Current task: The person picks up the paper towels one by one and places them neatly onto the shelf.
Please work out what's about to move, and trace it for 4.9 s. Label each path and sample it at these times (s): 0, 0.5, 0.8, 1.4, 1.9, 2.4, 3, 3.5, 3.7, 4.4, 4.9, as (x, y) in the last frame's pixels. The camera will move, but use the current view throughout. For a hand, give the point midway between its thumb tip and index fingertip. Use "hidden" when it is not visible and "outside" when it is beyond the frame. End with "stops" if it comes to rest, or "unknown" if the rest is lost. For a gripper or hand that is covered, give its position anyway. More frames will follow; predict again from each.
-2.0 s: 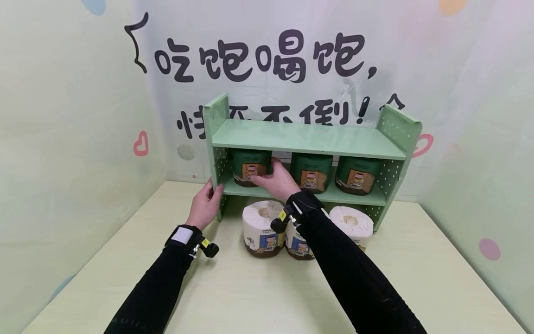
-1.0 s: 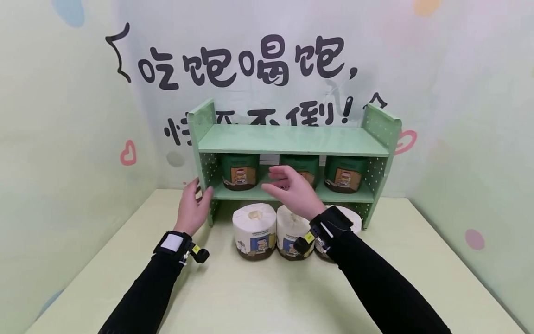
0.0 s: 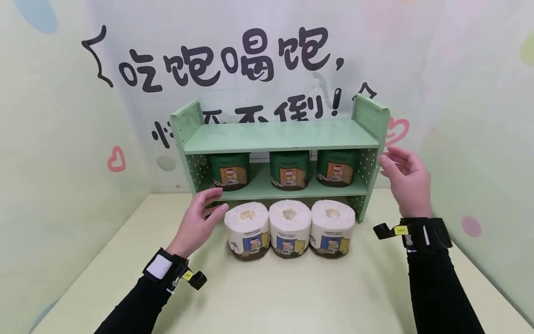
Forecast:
white-wrapped toilet paper roll: (248, 231) (248, 231) (248, 231) (247, 233) (246, 235) (243, 236) (233, 225) (235, 211) (242, 198) (274, 148) (281, 128)
left hand: (218, 198) (231, 214) (232, 220) (233, 224) (234, 227) (230, 226) (220, 214) (222, 200) (228, 187) (260, 136) (268, 119)
right hand: (374, 153) (359, 176) (356, 185) stops

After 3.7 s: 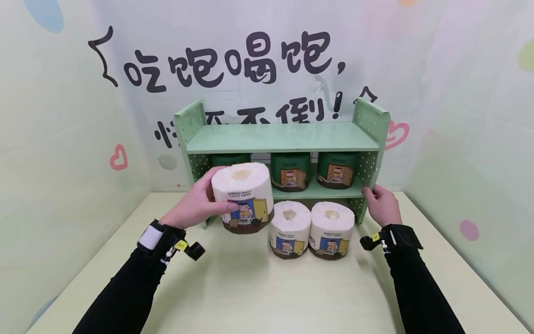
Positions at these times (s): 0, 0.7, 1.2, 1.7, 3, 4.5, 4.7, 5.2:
white-wrapped toilet paper roll: (244, 198) (275, 150) (283, 131) (294, 125) (330, 116) stops
left hand: (230, 187) (262, 138) (270, 122) (277, 114) (308, 122) (287, 151) (282, 167) (270, 190)

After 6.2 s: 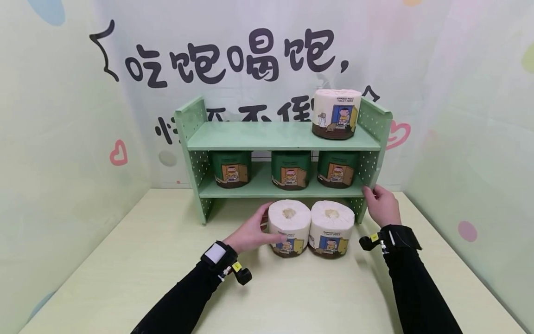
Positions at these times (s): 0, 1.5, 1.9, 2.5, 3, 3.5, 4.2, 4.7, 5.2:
white-wrapped toilet paper roll: (289, 228) (287, 234) (287, 234) (286, 235) (284, 231) (287, 232) (289, 230) (288, 217) (287, 190)
left hand: (272, 220) (274, 224) (275, 224) (275, 226) (272, 222) (274, 222) (276, 219) (275, 206) (273, 177)

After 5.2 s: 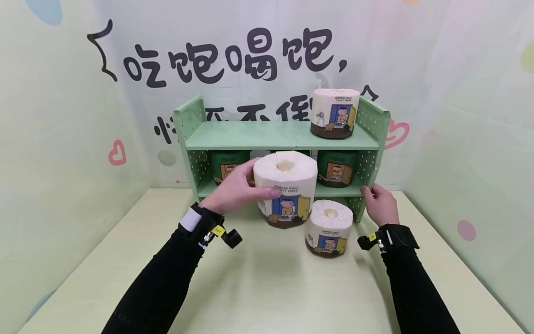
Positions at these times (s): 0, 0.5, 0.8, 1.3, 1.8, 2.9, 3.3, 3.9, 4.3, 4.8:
white-wrapped toilet paper roll: (285, 189) (282, 154) (280, 138) (275, 129) (279, 125) (281, 115) stops
left hand: (271, 177) (268, 141) (267, 127) (264, 119) (266, 115) (264, 111) (264, 110) (259, 105) (262, 119) (287, 175)

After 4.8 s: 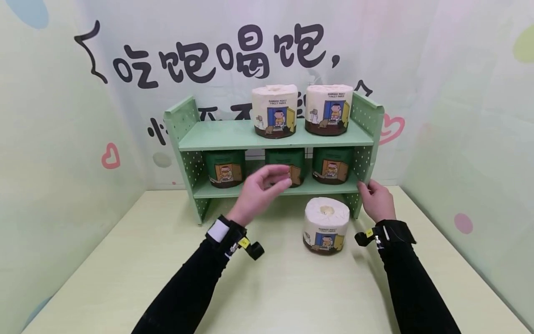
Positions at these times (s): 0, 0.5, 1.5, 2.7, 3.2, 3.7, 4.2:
white-wrapped toilet paper roll: (325, 226) (325, 226) (323, 228) (318, 232) (316, 233) (312, 227) (293, 215)
left hand: (281, 174) (293, 201) (304, 220) (304, 224) (303, 223) (299, 213) (277, 201)

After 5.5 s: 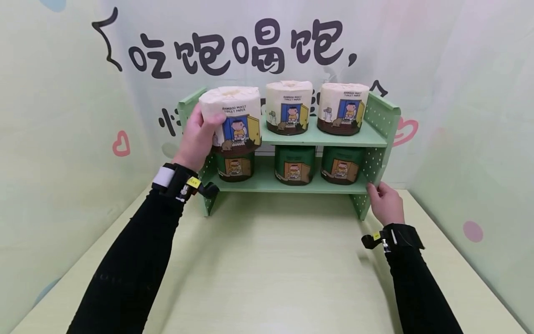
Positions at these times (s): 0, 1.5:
white-wrapped toilet paper roll: (233, 121) (234, 108)

